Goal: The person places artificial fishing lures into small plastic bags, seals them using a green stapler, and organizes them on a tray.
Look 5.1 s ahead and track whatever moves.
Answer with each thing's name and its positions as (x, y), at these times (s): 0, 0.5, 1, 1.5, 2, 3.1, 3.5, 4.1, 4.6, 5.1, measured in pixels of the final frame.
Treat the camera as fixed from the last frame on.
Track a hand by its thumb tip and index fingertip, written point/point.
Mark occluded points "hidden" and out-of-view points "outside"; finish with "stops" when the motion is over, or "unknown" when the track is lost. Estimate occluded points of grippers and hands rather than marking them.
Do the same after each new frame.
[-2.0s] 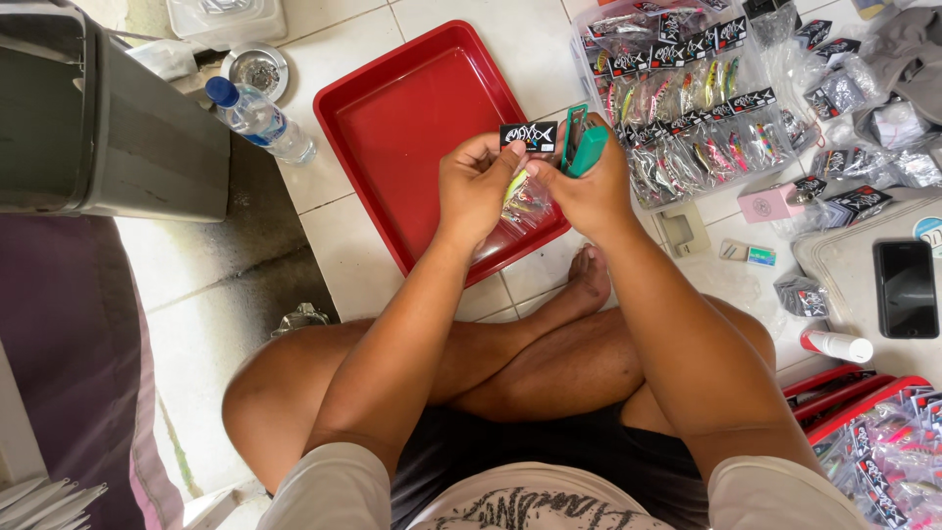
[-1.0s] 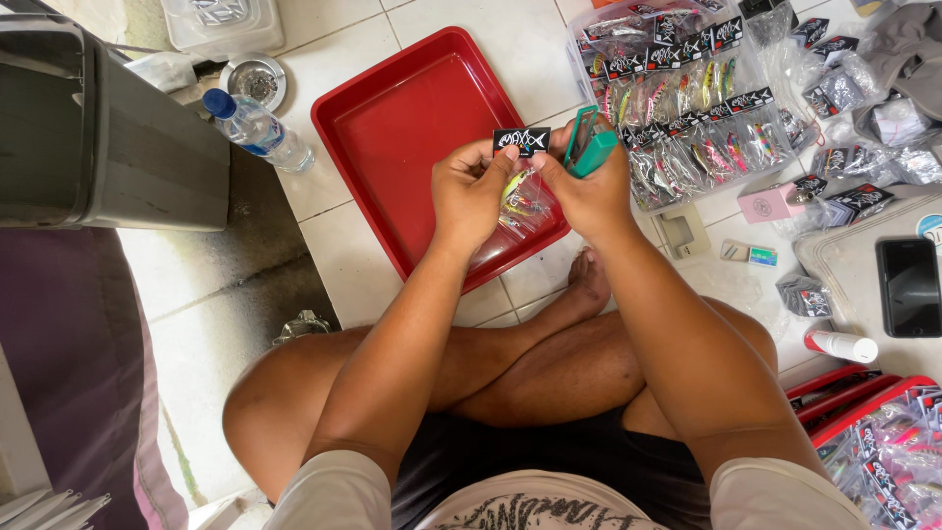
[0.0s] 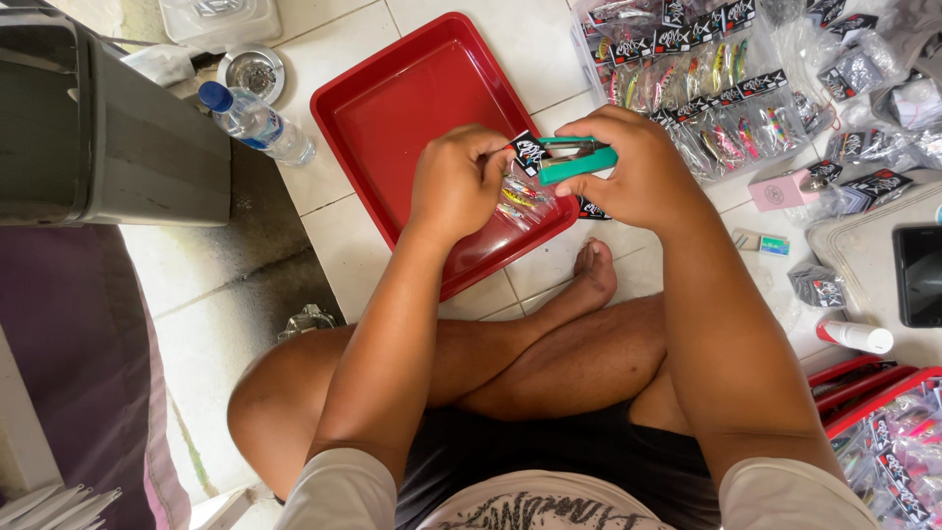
green stapler: (577, 162) (558, 179) (548, 181) (551, 149) (570, 129) (582, 188) (576, 179) (590, 142) (632, 73) (622, 75)
bagged yellow lure: (514, 183) (523, 196) (517, 201) (513, 181) (521, 153) hidden hidden hidden hidden hidden
black header card: (527, 153) (535, 168) (523, 176) (497, 154) (514, 109) hidden hidden hidden hidden outside
bagged pink lure: hidden hidden hidden hidden hidden (524, 194) (518, 192) (503, 193) (488, 135) (518, 135)
black header card: hidden hidden hidden hidden hidden (594, 153) (595, 149) (588, 120) (581, 88) (563, 82)
left hand: (509, 154)/(513, 159) (521, 175)/(520, 180) (530, 203)/(523, 188) (500, 171)/(499, 156) (489, 136)/(477, 124) (522, 237)/(530, 213) (505, 223)/(520, 215) (498, 204)/(508, 205) (471, 125)/(474, 108) (517, 126)/(511, 110)
right hand: (551, 193)/(562, 135) (549, 201)/(547, 163) (560, 188)/(538, 164) (547, 167)/(554, 141) (537, 156)/(548, 151) (598, 214)/(605, 191) (595, 194)/(597, 179) (600, 179)/(607, 152) (585, 96)/(602, 78) (575, 91)/(599, 74)

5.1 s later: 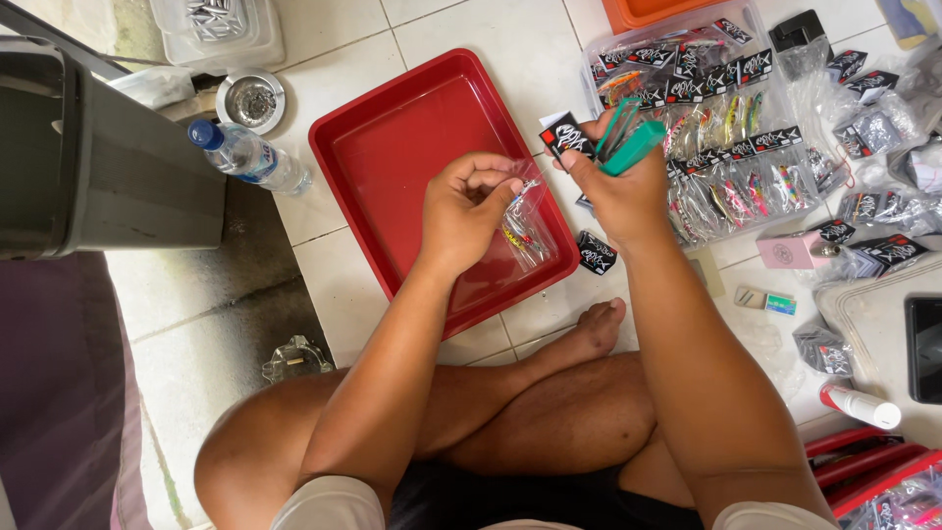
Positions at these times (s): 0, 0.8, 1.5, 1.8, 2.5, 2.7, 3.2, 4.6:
green stapler: (629, 141) (598, 159) (577, 172) (580, 171) (579, 173) (591, 166) (601, 156) (544, 218)
bagged pink lure: (517, 194) (530, 207) (508, 210) (510, 210) (509, 210) (508, 210) (517, 198) (521, 240)
black header card: (567, 140) (539, 167) (513, 156) (512, 156) (513, 158) (514, 161) (525, 155) (528, 206)
left hand: (516, 185)/(511, 168) (537, 196)/(532, 164) (515, 163)/(517, 160) (513, 164)/(515, 161) (511, 165)/(513, 164) (511, 168)/(510, 167) (510, 167)/(514, 168) (508, 219)/(510, 221)
right hand: (579, 153)/(605, 138) (547, 170)/(580, 160) (519, 188)/(554, 171) (524, 185)/(559, 170) (523, 185)/(558, 171) (528, 176)/(557, 164) (551, 163)/(574, 158) (536, 240)/(528, 203)

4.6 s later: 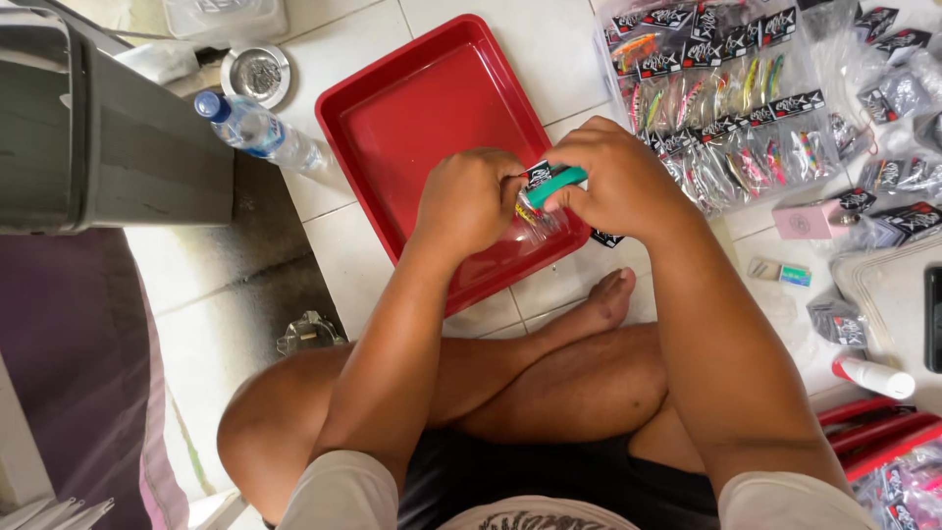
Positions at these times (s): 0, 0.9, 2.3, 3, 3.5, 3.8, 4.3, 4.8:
green stapler: (555, 185) (548, 183) (603, 128) (600, 171) (594, 206) (619, 168) (639, 144) (666, 117)
bagged pink lure: (531, 208) (526, 209) (555, 139) hidden hidden hidden hidden hidden
black header card: (539, 174) (530, 172) (552, 93) (752, 53) stops
bagged red lure: hidden hidden hidden hidden (523, 199) (506, 182) (501, 153) (530, 173)
black header card: hidden hidden hidden hidden (609, 169) (605, 178) (599, 144) (601, 116)
left hand: (519, 187)/(520, 189) (525, 216)/(517, 188) (481, 136)/(474, 116) (520, 223)/(533, 213) (526, 228)/(531, 218) (508, 170)/(515, 172) (497, 148)/(479, 133) (544, 156)/(536, 143)
right hand: (547, 208)/(539, 170) (541, 203)/(536, 165) (566, 145)/(584, 138) (602, 194)/(607, 178) (603, 231)/(611, 206) (602, 199)/(621, 170) (598, 144)/(614, 131) (599, 119)/(638, 108)

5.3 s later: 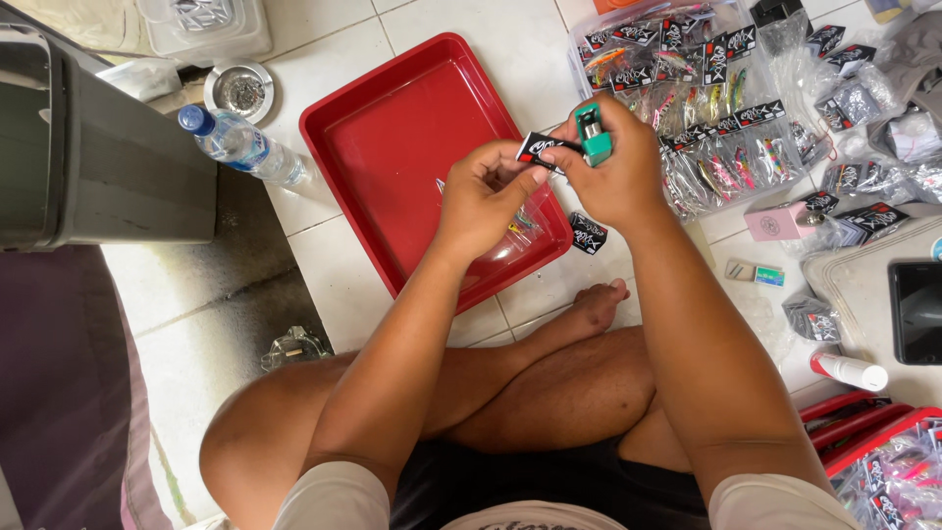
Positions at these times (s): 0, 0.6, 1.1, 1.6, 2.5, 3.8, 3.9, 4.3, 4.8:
green stapler: (593, 135) (574, 144) (572, 146) (574, 145) (596, 132) (588, 136) (594, 131) (599, 129) (602, 127)
bagged red lure: (521, 191) (505, 176) (507, 174) (510, 172) (517, 173) stops
black header card: (545, 152) (504, 126) (506, 126) (510, 126) (527, 129) (523, 126) (528, 127) stops
left hand: (544, 172)/(540, 158) (493, 129)/(500, 132) (497, 131)/(502, 131) (497, 132)/(503, 133) (510, 139)/(514, 138) stops
right hand: (544, 150)/(572, 137) (526, 160)/(554, 143) (528, 160)/(554, 146) (532, 158)/(559, 147) (542, 142)/(569, 133) (533, 151)/(563, 136) (538, 145)/(563, 134) stops

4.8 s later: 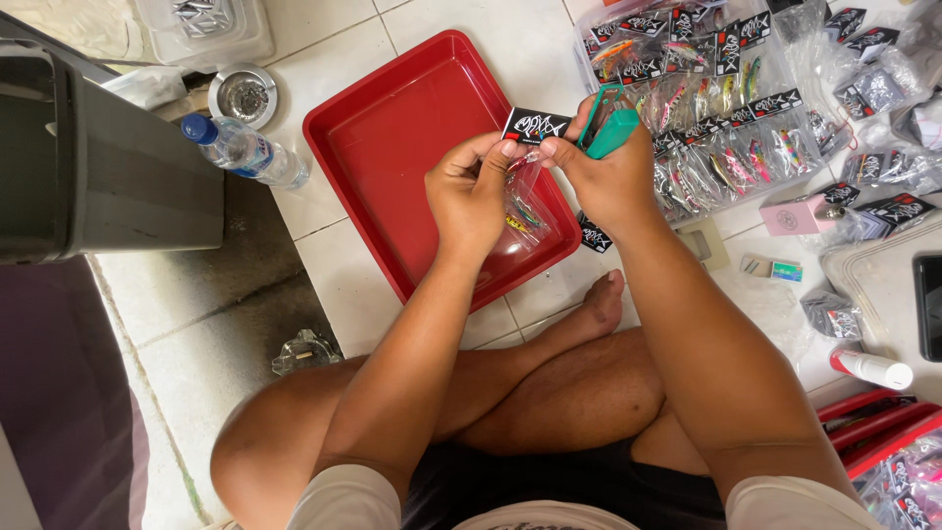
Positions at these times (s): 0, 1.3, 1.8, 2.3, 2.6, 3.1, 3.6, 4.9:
green stapler: (609, 125) (613, 124) (598, 129) (585, 138) (601, 130) (558, 167) (544, 210) (589, 194)
bagged red lure: (524, 174) (528, 173) (520, 179) (517, 179) (525, 180) (498, 182) (507, 235) (512, 223)
black header card: (537, 127) (541, 126) (528, 130) (521, 126) (528, 130) (517, 149) (526, 182) (521, 180)
left hand: (509, 141)/(514, 137) (516, 141)/(518, 137) (522, 135)/(521, 133) (517, 132)/(518, 131) (523, 135)/(525, 135) (495, 167)/(499, 164) (492, 212)/(496, 215) (522, 207)/(517, 199)
right hand: (547, 140)/(573, 136) (550, 136)/(581, 130) (538, 150)/(571, 132) (526, 156)/(558, 137) (546, 140)/(572, 131) (543, 194)/(549, 149) (530, 243)/(536, 204) (549, 222)/(567, 200)

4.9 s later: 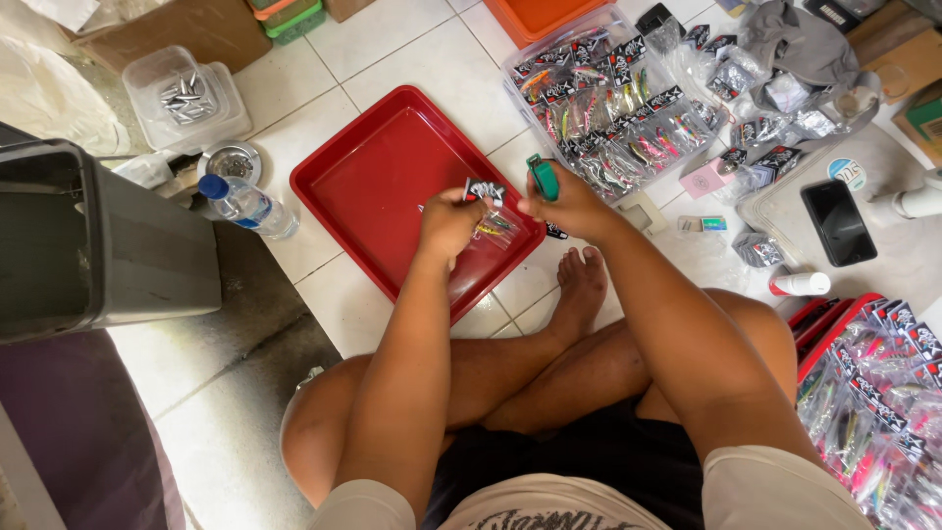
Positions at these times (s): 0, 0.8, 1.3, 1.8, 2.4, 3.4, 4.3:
green stapler: (543, 178) (620, 70) (541, 204) (555, 179) (597, 145) (580, 129) (574, 133)
bagged red lure: (487, 216) (575, 111) hidden hidden hidden hidden hidden
black header card: (484, 193) (555, 130) (605, 85) stops
bagged green lure: (500, 222) (500, 222) (497, 217) (491, 233) (464, 177) (523, 175) (526, 177)
black header card: hidden (542, 170) (542, 170) (547, 158) (553, 141) (543, 138) (534, 148)
left hand: (493, 200)/(488, 197) (458, 197)/(460, 188) (487, 243)/(501, 223) (479, 242)/(486, 240) (461, 166)/(464, 164) (517, 166)/(520, 158) (515, 159)/(531, 164)
right hand: (517, 205)/(528, 189) (590, 91)/(626, 81) (554, 222)/(557, 204) (554, 201)/(563, 182) (559, 146)/(575, 138) (546, 140)/(565, 131) (541, 148)/(560, 135)

